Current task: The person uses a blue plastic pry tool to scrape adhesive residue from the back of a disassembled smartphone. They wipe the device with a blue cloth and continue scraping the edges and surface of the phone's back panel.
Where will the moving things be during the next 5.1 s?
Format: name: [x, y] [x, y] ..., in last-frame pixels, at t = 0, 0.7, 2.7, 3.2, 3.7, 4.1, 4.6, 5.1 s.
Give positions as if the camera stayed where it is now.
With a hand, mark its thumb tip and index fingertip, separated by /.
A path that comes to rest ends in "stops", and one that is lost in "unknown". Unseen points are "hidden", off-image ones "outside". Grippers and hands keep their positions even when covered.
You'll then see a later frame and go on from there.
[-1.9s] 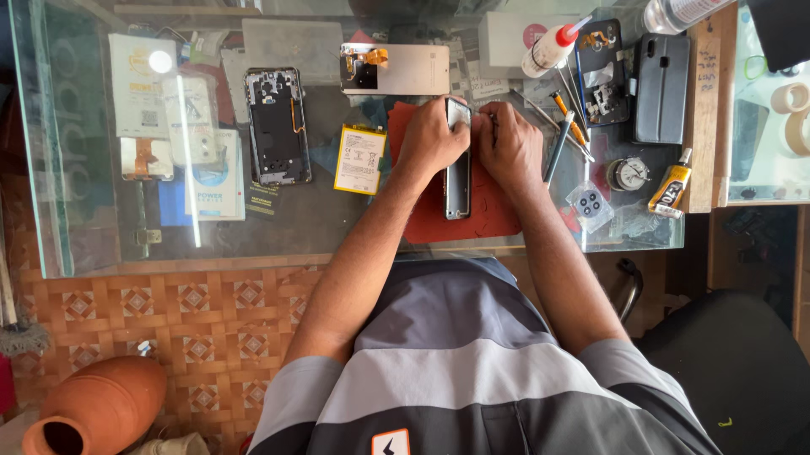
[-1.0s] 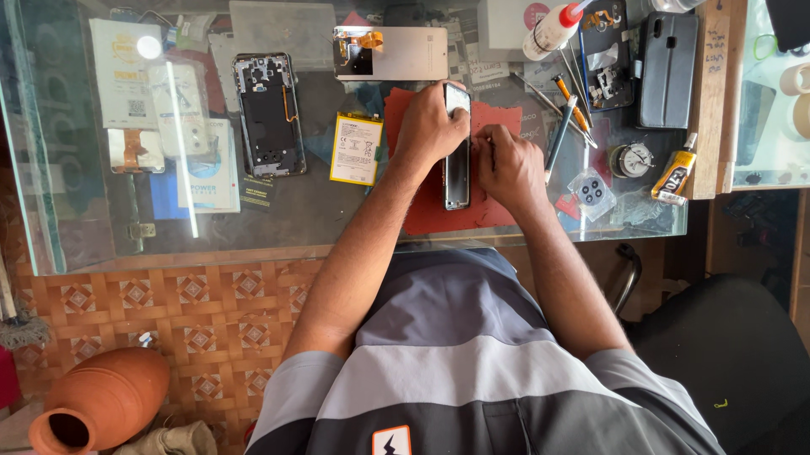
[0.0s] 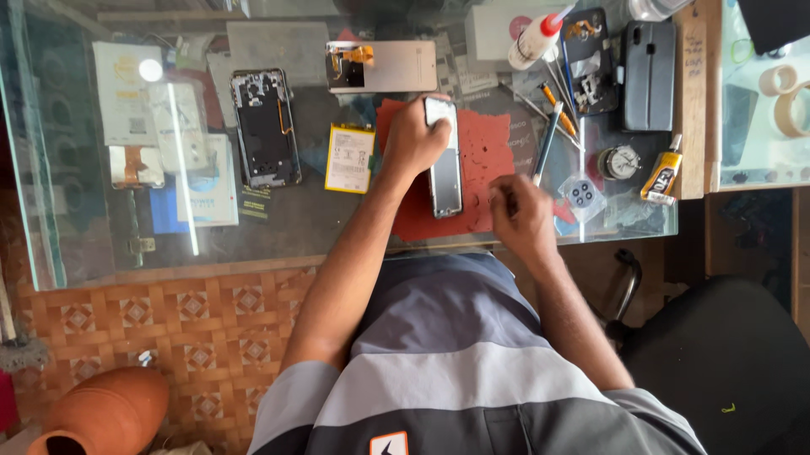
blue pry tool with metal ends: hidden hidden hidden hidden hidden [495, 156] [547, 119] [500, 96]
dark blue stick tool with white ends: [548, 143] [574, 114] [556, 133] stops
small metal blade: [510, 203] [517, 154] stops
right hand: [495, 188]/[496, 185] [567, 128]/[578, 119] outside unknown

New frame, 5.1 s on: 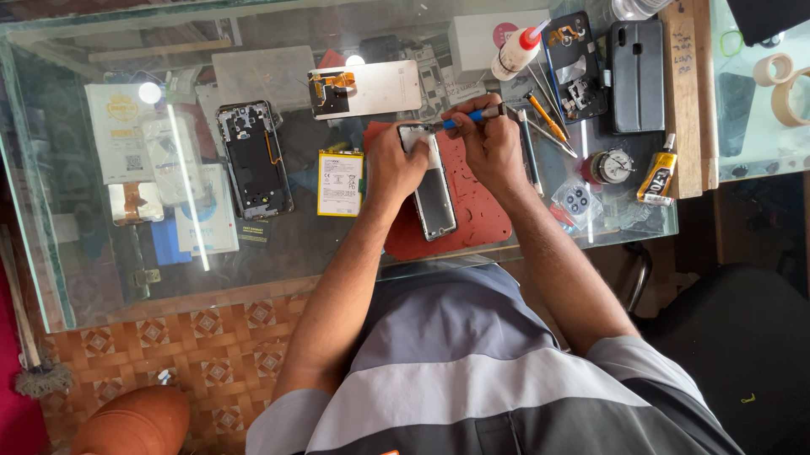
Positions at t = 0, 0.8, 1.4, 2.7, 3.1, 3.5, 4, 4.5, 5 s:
blue pry tool with metal ends: [471, 118] [477, 165] [475, 180] [487, 217] [485, 222] [492, 140] [461, 113] [468, 136] [480, 196]
right hand: [458, 116]/[460, 115] [459, 167]/[474, 157] [457, 180]/[471, 169] [470, 214]/[474, 203] [468, 220]/[480, 206] [473, 147]/[486, 136] [438, 119]/[450, 109] [455, 139]/[462, 130] [464, 191]/[473, 182]

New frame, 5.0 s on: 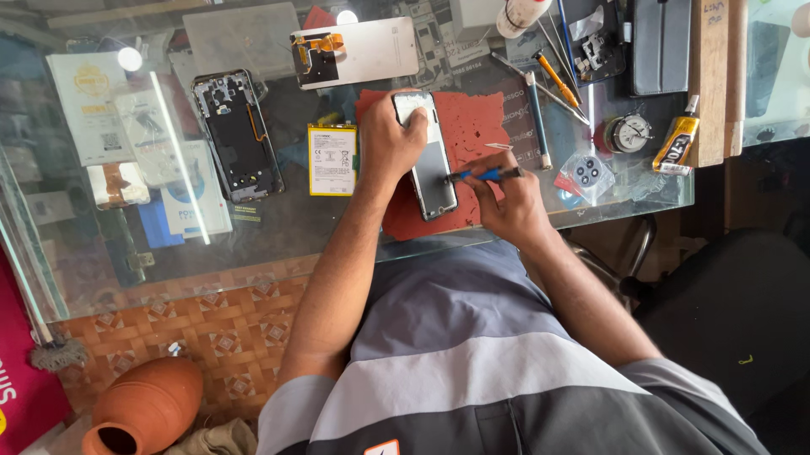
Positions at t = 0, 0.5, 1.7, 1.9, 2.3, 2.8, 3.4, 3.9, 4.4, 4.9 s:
silver and grey phone frame: [425, 155] [423, 156] [399, 159] [398, 162] stops
blue pry tool with metal ends: [486, 176] [491, 215] [479, 134] [481, 144] [472, 136] [481, 158] [480, 167] [484, 151] [482, 155] [473, 149]
left hand: [417, 110]/[417, 97] [415, 111]/[416, 98] [408, 160]/[374, 124] [407, 161]/[373, 128] [405, 164]/[369, 128] stops
right hand: [468, 169]/[478, 160] [481, 214]/[489, 205] [463, 138]/[474, 128] [465, 145]/[474, 134] [460, 140]/[465, 133] [465, 161]/[474, 154] [469, 171]/[472, 163] [472, 156]/[478, 150] [467, 161]/[474, 156] [465, 154]/[468, 147]

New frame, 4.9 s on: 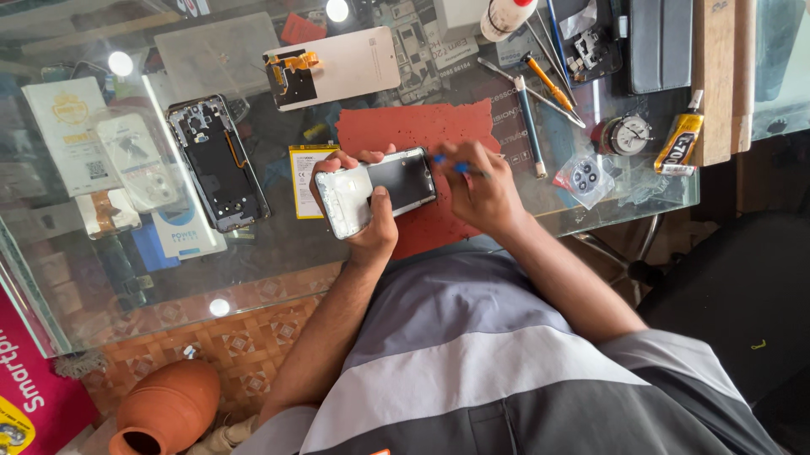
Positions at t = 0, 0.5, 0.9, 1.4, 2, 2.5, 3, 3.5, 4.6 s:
silver and grey phone frame: [376, 191] [379, 190] [378, 192] [384, 190] [400, 179] [410, 187] [407, 183] stops
blue pry tool with metal ends: [457, 166] [472, 207] [470, 198] [481, 184] [455, 125] [438, 117] [443, 154] [482, 202] [506, 217]
left hand: [385, 190]/[344, 161] [386, 189]/[347, 162] [388, 188]/[347, 163] [403, 201]/[344, 177] [386, 177]/[373, 138] [396, 152]/[384, 141] [392, 150]/[380, 134] [392, 149]/[382, 132] [395, 146]/[386, 129]
right hand: [450, 171]/[451, 165] [461, 204]/[467, 198] [459, 197]/[459, 193] [480, 184]/[484, 173] [443, 134]/[450, 118] [422, 122]/[429, 113] [436, 157]/[440, 149] [467, 204]/[474, 199] [489, 221]/[494, 212]

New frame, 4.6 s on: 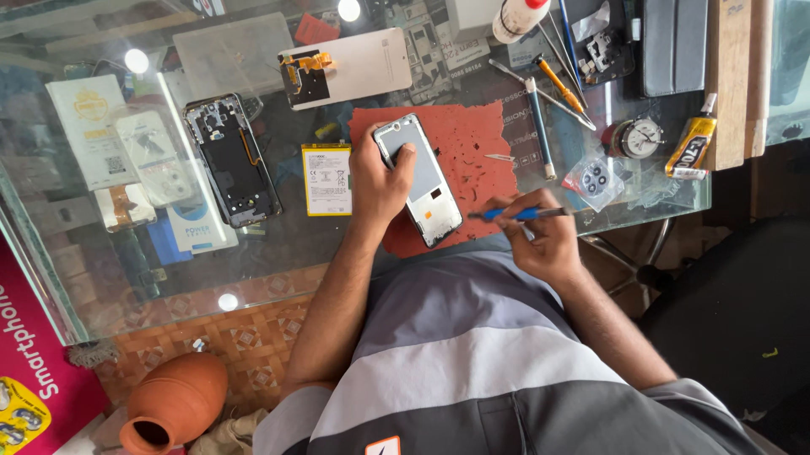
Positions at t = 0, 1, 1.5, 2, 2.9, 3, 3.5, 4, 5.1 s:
silver and grey phone frame: [418, 179] [433, 180] [433, 182] [432, 180] [430, 177] [430, 175] [431, 175] [427, 172] [417, 151]
blue pry tool with metal ends: [519, 215] [457, 116] [442, 127] [445, 123] [472, 106] [474, 124] [477, 143] [488, 183] [503, 199]
left hand: [408, 142]/[399, 125] [424, 144]/[413, 130] [422, 141]/[413, 124] [420, 141]/[412, 121] [422, 138]/[413, 124] [421, 137]/[412, 122] [421, 136]/[412, 120] [418, 133]/[409, 117] [398, 136]/[380, 119]
right hand: [501, 219]/[507, 210] [441, 122]/[450, 113] [433, 130]/[440, 121] [434, 128]/[436, 119] [452, 108]/[460, 103] [461, 122]/[466, 116] [464, 142]/[466, 137] [472, 179]/[477, 175] [489, 201]/[499, 206]

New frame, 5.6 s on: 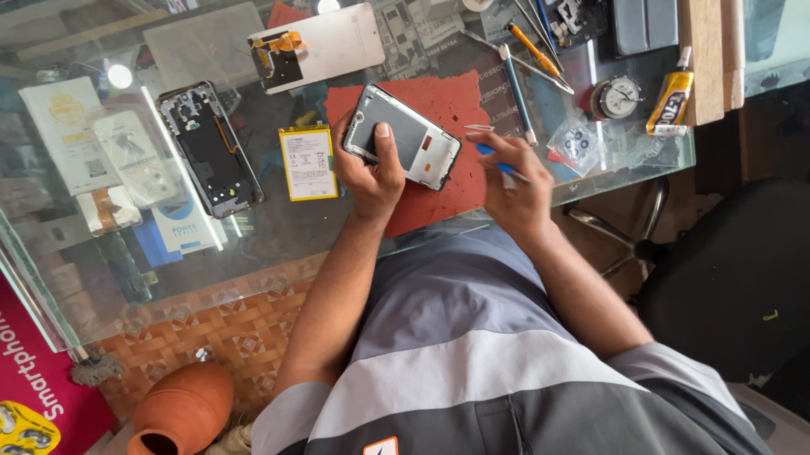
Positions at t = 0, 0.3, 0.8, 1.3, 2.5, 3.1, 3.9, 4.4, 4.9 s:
silver and grey phone frame: [401, 136] [388, 136] [301, 136] [365, 143] [407, 163] [407, 159] [395, 135] [401, 150] [413, 164]
blue pry tool with metal ends: [499, 162] [487, 214] [602, 154] [529, 161] [425, 98] [430, 93] [461, 225] [474, 201] [447, 100]
left hand: [381, 127]/[363, 112] [365, 133]/[341, 115] [266, 155]/[221, 142] [341, 129]/[324, 106] [391, 120]/[382, 110] [389, 118]/[381, 111] [374, 115]/[361, 101] [386, 115]/[380, 105] [406, 120]/[399, 107]
right hand: [482, 169]/[496, 170] [477, 207]/[493, 203] [576, 144]/[601, 145] [507, 158]/[524, 149] [408, 102]/[409, 94] [420, 102]/[420, 86] [464, 210]/[455, 202] [457, 201]/[455, 193] [433, 102]/[436, 95]

